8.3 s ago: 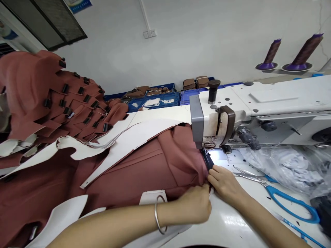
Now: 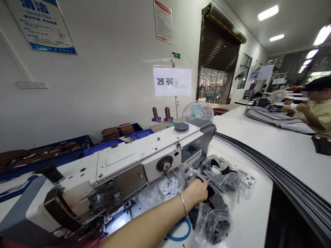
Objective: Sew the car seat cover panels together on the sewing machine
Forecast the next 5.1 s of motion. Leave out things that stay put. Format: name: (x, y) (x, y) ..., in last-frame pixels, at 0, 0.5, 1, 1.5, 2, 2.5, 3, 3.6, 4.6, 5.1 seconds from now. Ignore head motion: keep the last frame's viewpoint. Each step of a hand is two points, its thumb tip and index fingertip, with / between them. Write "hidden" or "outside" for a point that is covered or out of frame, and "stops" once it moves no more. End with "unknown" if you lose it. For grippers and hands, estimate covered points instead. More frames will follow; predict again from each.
maroon car seat cover: (85, 243) (85, 243) hidden outside outside outside outside outside outside outside
small black fabric tab: hidden (209, 186) outside outside outside outside outside (102, 245) outside outside
left hand: (204, 193)/(203, 193) (206, 196)/(204, 196) outside outside outside outside outside outside outside outside

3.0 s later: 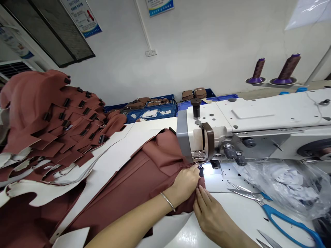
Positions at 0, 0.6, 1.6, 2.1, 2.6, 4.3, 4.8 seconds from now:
maroon car seat cover: (137, 181) (138, 180) (139, 178) (139, 177) (137, 176) (136, 181) (123, 196)
small black fabric tab: (201, 171) (200, 168) (200, 172) (201, 171) (199, 168) (193, 169) (186, 186)
small blue thread snips: (270, 242) (270, 242) (270, 242) (270, 242) (270, 242) (270, 242) (226, 228)
left hand: (198, 176)/(198, 176) (195, 172)/(196, 172) (200, 180)/(198, 179) (198, 179)/(198, 179) (196, 170)/(193, 173) (188, 175)/(191, 172) (180, 203)/(186, 203)
right hand: (199, 210)/(194, 199) (199, 201)/(194, 191) (198, 201)/(191, 193) (198, 200)/(190, 192) (193, 202)/(188, 184) unknown

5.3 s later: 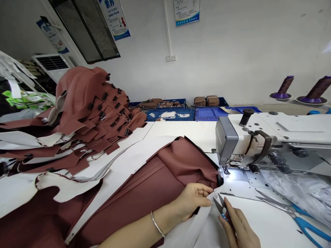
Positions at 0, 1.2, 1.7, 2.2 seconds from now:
maroon car seat cover: (150, 193) (150, 192) (148, 198) (134, 203)
small black fabric tab: hidden (221, 204) (218, 238) hidden
small blue thread snips: (223, 210) (234, 226) (230, 214) (227, 203)
left hand: (217, 207)/(214, 193) (217, 220)/(223, 221) outside (176, 207)/(176, 209)
right hand: (222, 220)/(226, 198) (235, 233)/(235, 214) unknown

